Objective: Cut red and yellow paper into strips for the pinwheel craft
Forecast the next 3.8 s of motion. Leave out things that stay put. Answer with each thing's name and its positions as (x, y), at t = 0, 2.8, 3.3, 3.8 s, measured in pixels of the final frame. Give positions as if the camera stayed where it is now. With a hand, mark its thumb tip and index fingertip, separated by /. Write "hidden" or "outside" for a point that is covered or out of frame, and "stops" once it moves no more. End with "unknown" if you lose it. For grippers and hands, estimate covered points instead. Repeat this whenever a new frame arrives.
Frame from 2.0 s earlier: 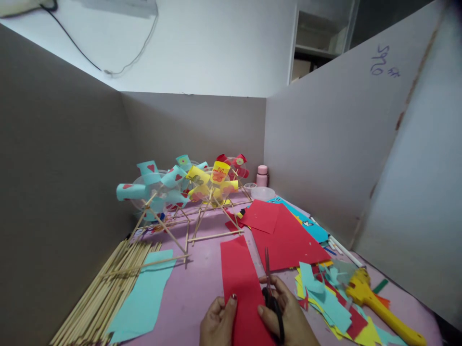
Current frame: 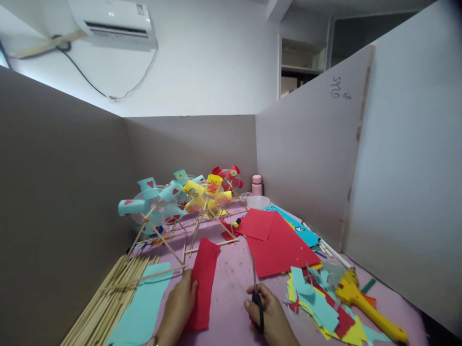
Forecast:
black-handled scissors: (257, 300) hidden hidden (266, 255)
red paper strip: (254, 272) (203, 267) stops
red paper sheet: (256, 224) (255, 218) (224, 220) (219, 312)
left hand: (193, 280)/(196, 273) (262, 232)/(260, 225) (193, 232)/(190, 227) (180, 308)/(174, 298)

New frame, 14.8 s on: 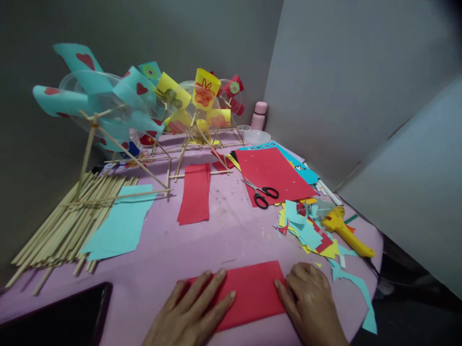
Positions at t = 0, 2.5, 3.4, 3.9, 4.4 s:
red paper sheet: (238, 294) (232, 300) (234, 225) (223, 228) (207, 247)
left hand: (207, 317)/(234, 296) (176, 322)/(185, 291) unknown
right hand: (280, 281)/(284, 295) (280, 293)/(275, 269) (236, 216)/(229, 214) (225, 249)/(211, 250) (209, 276)/(202, 269)

